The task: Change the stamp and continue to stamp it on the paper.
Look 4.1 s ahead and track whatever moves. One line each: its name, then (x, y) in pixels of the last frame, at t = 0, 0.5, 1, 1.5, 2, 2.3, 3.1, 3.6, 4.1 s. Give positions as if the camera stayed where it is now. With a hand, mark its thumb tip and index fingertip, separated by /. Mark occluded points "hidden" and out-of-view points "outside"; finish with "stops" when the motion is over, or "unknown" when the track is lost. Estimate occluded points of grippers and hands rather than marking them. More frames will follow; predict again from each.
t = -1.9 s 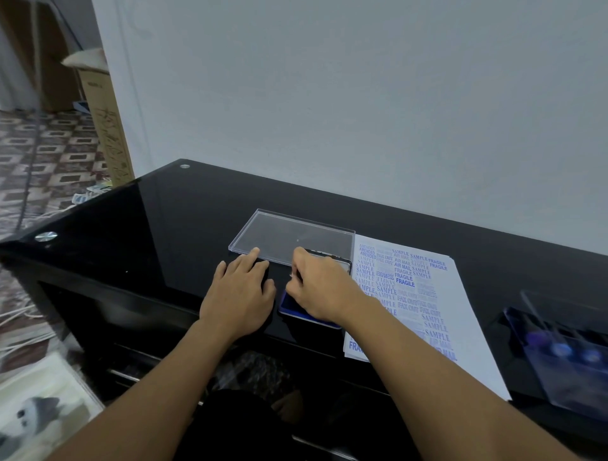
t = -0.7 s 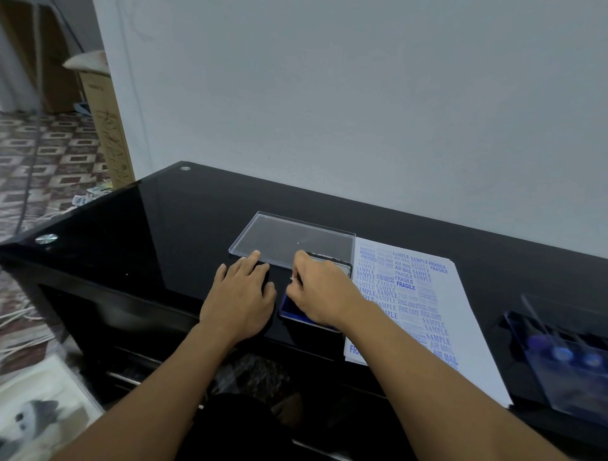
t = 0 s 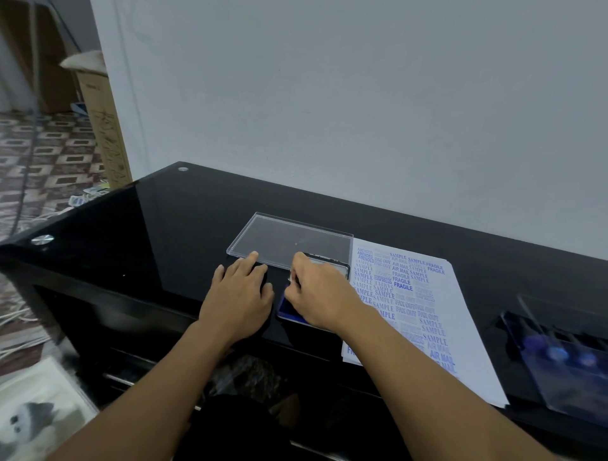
rubber stamp with purple handle: (297, 283) (297, 282) (297, 282) (297, 282) (298, 282) (297, 281) (310, 271) (364, 263) (415, 264)
left hand: (268, 281)/(266, 265) (269, 281)/(266, 267) (269, 280)/(266, 267) (269, 281)/(266, 269) (269, 281)/(267, 270) (269, 279)/(268, 271) (274, 271)/(272, 260) (314, 256)/(313, 237) (376, 255)/(371, 235)
right hand: (293, 280)/(300, 277) (294, 279)/(300, 277) (292, 278)/(300, 276) (294, 280)/(300, 277) (293, 279)/(300, 277) (293, 279)/(300, 276) (301, 266)/(308, 268) (356, 259)/(360, 261) (404, 259)/(412, 258)

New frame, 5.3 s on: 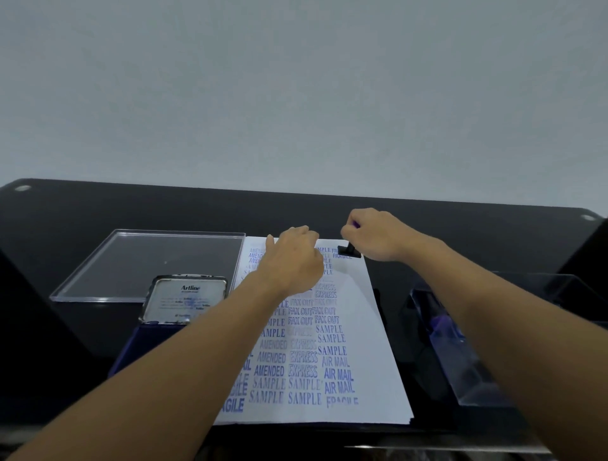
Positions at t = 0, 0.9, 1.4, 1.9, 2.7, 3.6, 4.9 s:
rubber stamp with purple handle: (351, 241) (346, 248) (343, 252) (341, 254) (340, 253) (340, 253) (347, 238)
left hand: (312, 249)/(315, 243) (316, 255)/(315, 242) (316, 257)/(313, 251) (317, 257)/(313, 246) (317, 257)/(313, 243) (318, 256)/(314, 243) (304, 240)/(304, 223)
right hand: (345, 228)/(350, 238) (338, 238)/(344, 246) (336, 243)/(345, 249) (337, 245)/(344, 249) (335, 244)/(343, 248) (335, 244)/(343, 248) (340, 228)/(345, 236)

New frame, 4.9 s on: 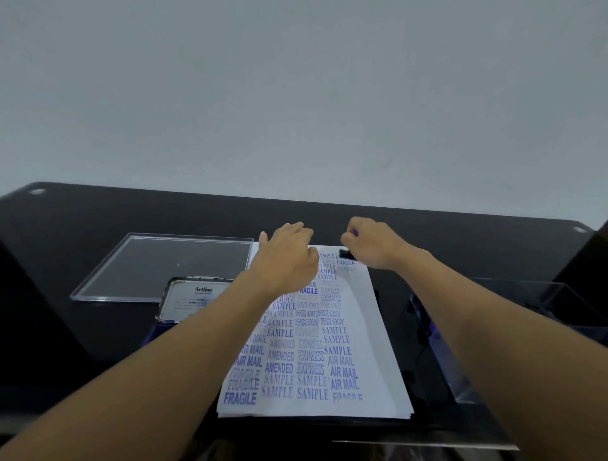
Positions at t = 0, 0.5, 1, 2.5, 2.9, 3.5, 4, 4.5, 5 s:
rubber stamp with purple handle: (351, 244) (374, 227) (375, 229) (187, 299) (164, 315) (157, 322) stops
left hand: (311, 246)/(310, 229) (295, 232)/(295, 215) (278, 233)/(279, 220) (121, 311)/(129, 283) (120, 325)/(125, 296) (120, 333)/(125, 303) stops
right hand: (345, 235)/(349, 243) (368, 218)/(370, 222) (365, 216)/(375, 218) (177, 286)/(195, 290) (151, 306)/(169, 311) (142, 316)/(162, 319) (144, 321)/(159, 322) (148, 320)/(161, 320) (148, 322)/(157, 323)

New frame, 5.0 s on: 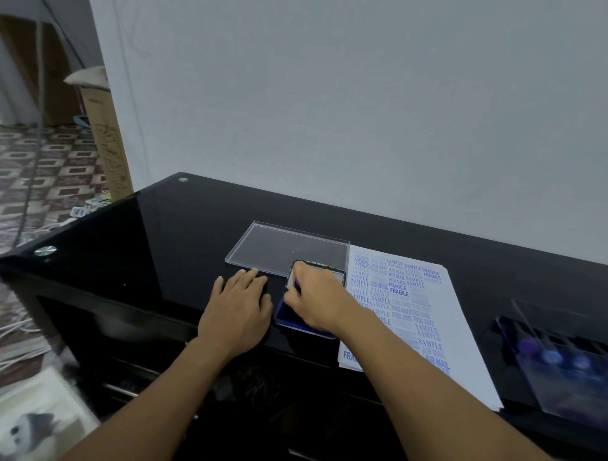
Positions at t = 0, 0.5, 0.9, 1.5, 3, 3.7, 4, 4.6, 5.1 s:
rubber stamp with purple handle: (297, 290) (297, 289) (297, 291) (297, 290) (297, 289) (297, 288) (297, 288) (304, 283) (397, 264)
left hand: (266, 291)/(265, 272) (266, 291)/(265, 271) (266, 291)/(265, 272) (266, 290)/(265, 273) (266, 290)/(265, 272) (266, 290)/(265, 271) (266, 290)/(266, 271) (267, 288)/(266, 269) (336, 263)/(335, 246)
right hand: (290, 287)/(299, 288) (290, 284)/(298, 286) (293, 287)/(302, 289) (291, 286)/(300, 289) (290, 286)/(298, 288) (289, 285)/(299, 287) (290, 286)/(300, 288) (296, 277)/(307, 283) (392, 257)/(394, 260)

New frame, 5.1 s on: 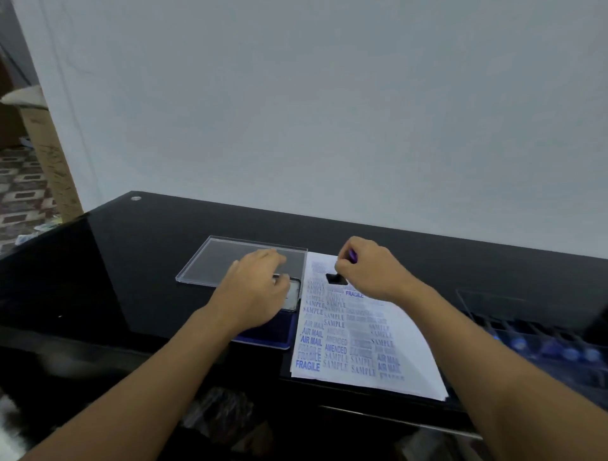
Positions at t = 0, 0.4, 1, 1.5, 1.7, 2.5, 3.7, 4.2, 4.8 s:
rubber stamp with purple handle: (344, 268) (408, 260) (398, 270) (393, 273) (393, 273) (389, 276) stops
left hand: (284, 272)/(285, 255) (356, 257)/(354, 242) (366, 273)/(363, 266) stops
right hand: (339, 261)/(342, 264) (401, 253)/(406, 258) (392, 259)/(399, 268) (386, 262)/(395, 270) stops

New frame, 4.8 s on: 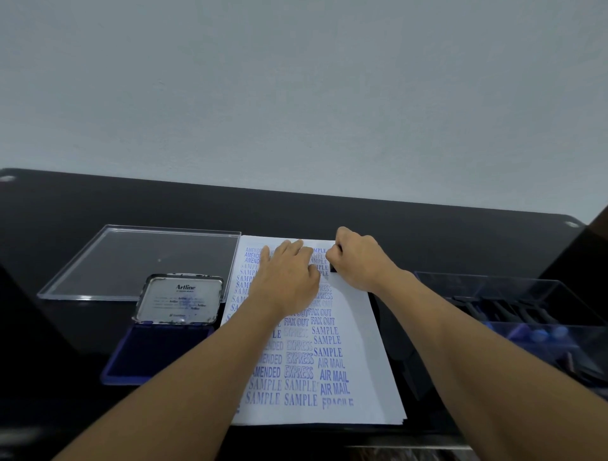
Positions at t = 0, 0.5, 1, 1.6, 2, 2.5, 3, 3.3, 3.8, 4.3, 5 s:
rubber stamp with purple handle: (337, 259) (337, 259) (349, 246) (374, 236) (374, 240) (280, 265) (192, 285) (183, 298) (170, 313) (137, 324) (131, 326)
left hand: (313, 262)/(310, 249) (312, 262)/(311, 249) (313, 262)/(311, 246) (302, 243)/(301, 227) (282, 240)/(281, 218) (184, 257)/(189, 229) (109, 294)/(114, 265) (97, 308)/(104, 277) (94, 322)/(101, 289) (98, 328)/(102, 297) (98, 329)/(104, 304)
right hand: (337, 247)/(343, 253) (335, 246)/(343, 252) (347, 233)/(353, 245) (368, 222)/(375, 227) (364, 222)/(376, 233) (264, 239)/(287, 253) (175, 261)/(200, 276) (163, 276)/(191, 289) (153, 295)/(176, 304) (109, 312)/(140, 316) (120, 313)/(136, 319)

